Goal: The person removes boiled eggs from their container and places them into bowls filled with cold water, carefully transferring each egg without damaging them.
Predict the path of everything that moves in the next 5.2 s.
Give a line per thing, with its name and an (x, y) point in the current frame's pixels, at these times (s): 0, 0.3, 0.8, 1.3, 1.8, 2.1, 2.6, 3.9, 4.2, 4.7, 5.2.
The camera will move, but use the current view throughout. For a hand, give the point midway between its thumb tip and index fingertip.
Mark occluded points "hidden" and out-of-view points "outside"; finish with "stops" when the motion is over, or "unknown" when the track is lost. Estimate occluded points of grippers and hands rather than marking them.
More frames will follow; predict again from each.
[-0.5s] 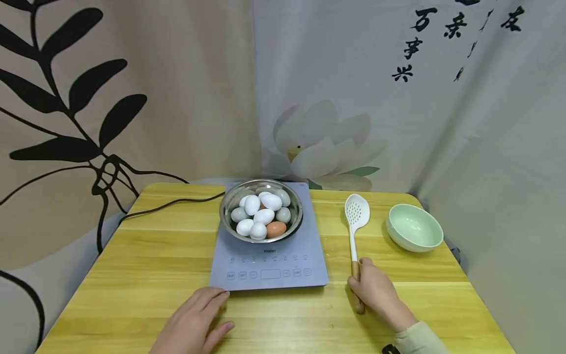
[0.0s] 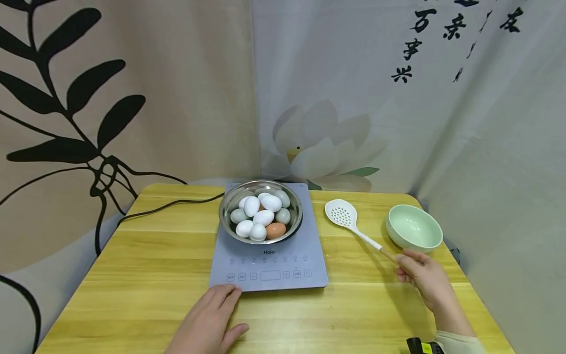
white slotted spoon with wooden handle: (364, 237) (370, 229) (376, 207) (319, 196) (306, 205) (319, 205) (322, 214) (324, 227) (380, 224) (457, 251) (441, 252)
white egg: (272, 203) (272, 203) (272, 203) (272, 203) (272, 205) (271, 206) (271, 203) (289, 195) (339, 190) (415, 210) (398, 223)
right hand: (391, 252) (397, 231) (391, 212) (333, 214) (317, 224) (332, 213) (344, 212) (357, 233) (409, 232) (485, 260) (458, 261)

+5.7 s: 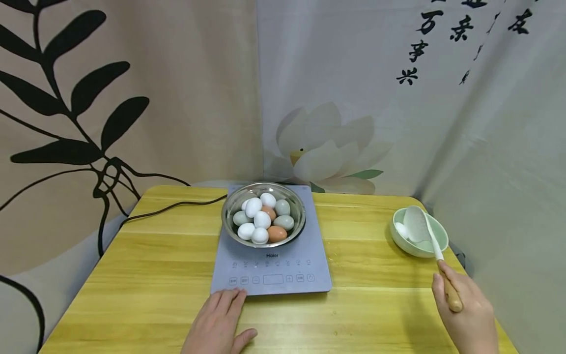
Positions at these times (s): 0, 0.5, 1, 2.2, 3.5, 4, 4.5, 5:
white slotted spoon with wooden handle: (435, 246) (445, 246) (330, 218) (288, 209) (279, 222) (273, 231) (279, 232) (295, 225)
white egg: (253, 207) (253, 207) (253, 207) (250, 212) (235, 222) (236, 225) (233, 219) (250, 210)
right hand: (433, 269) (465, 271) (347, 251) (298, 230) (290, 244) (279, 258) (292, 244) (327, 226)

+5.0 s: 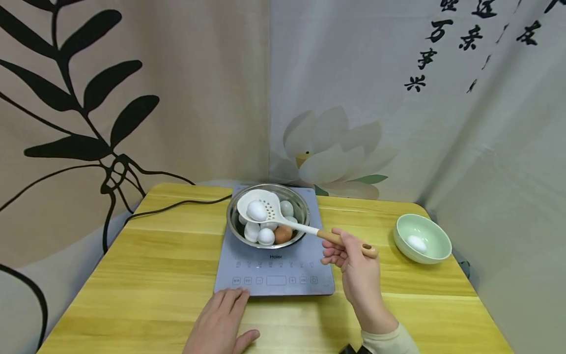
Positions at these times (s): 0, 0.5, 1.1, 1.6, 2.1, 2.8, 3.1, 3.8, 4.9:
white slotted spoon with wooden handle: (301, 227) (412, 227) (466, 261) (449, 257) (452, 247) (339, 229) (311, 234) (298, 242) (305, 234)
white egg: (256, 210) (367, 196) (422, 228) (407, 234) (411, 239) stops
right hand: (332, 229) (443, 234) (492, 271) (457, 271) (448, 275) (369, 258) (332, 274) (314, 280) (328, 267)

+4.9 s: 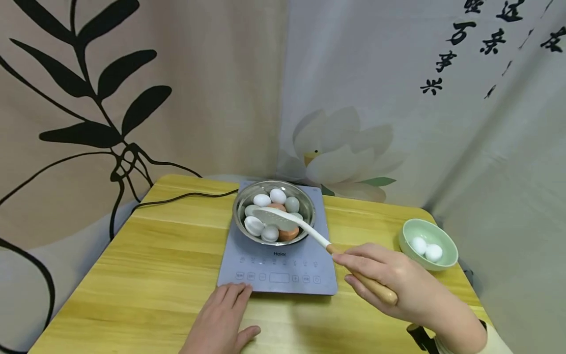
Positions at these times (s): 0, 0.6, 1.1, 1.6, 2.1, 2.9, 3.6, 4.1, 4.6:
white slotted spoon with wooden handle: (314, 234) (306, 234) (313, 230) (327, 219) (312, 224) (320, 228) (315, 227) (393, 222) (486, 261)
white egg: (270, 233) (266, 232) (266, 232) (268, 234) (265, 234) (264, 233) (258, 212) (336, 190) (431, 221)
right hand: (336, 269) (320, 268) (333, 260) (354, 240) (330, 251) (350, 238) (350, 227) (433, 233) (523, 270)

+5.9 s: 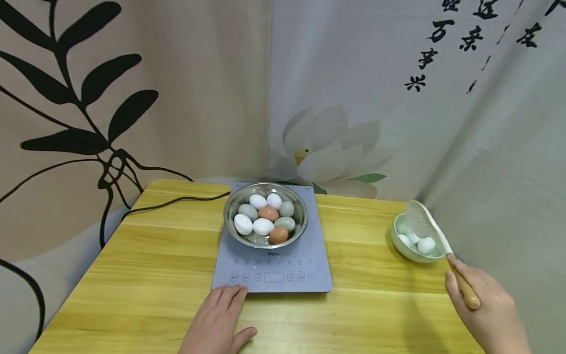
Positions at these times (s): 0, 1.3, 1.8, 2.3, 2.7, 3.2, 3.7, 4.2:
white slotted spoon with wooden handle: (441, 239) (267, 243) (271, 246) (272, 248) (267, 251) (282, 246) (288, 243) (297, 236)
white egg: (243, 224) (244, 226) (248, 232) (250, 234) (251, 235) (253, 236) (251, 234) (243, 228)
right hand: (444, 264) (263, 285) (267, 290) (271, 291) (264, 294) (287, 287) (298, 276) (322, 246)

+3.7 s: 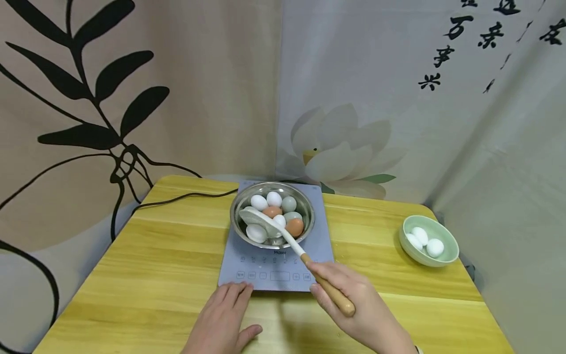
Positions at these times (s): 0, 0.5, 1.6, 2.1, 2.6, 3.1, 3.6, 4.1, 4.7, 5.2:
white slotted spoon with wooden handle: (293, 243) (303, 236) (438, 242) (489, 274) (484, 272) (503, 267) (374, 229) (308, 235) (314, 235) (320, 233)
white egg: (256, 232) (249, 226) (389, 200) (443, 232) (436, 234) (427, 250) stops
white egg: (279, 222) (279, 222) (279, 222) (279, 222) (279, 222) (279, 222) (279, 222) (279, 222) (264, 235) (260, 232)
right hand: (302, 276) (328, 247) (475, 257) (526, 289) (507, 288) (514, 292) (405, 258) (324, 277) (337, 265) (353, 245)

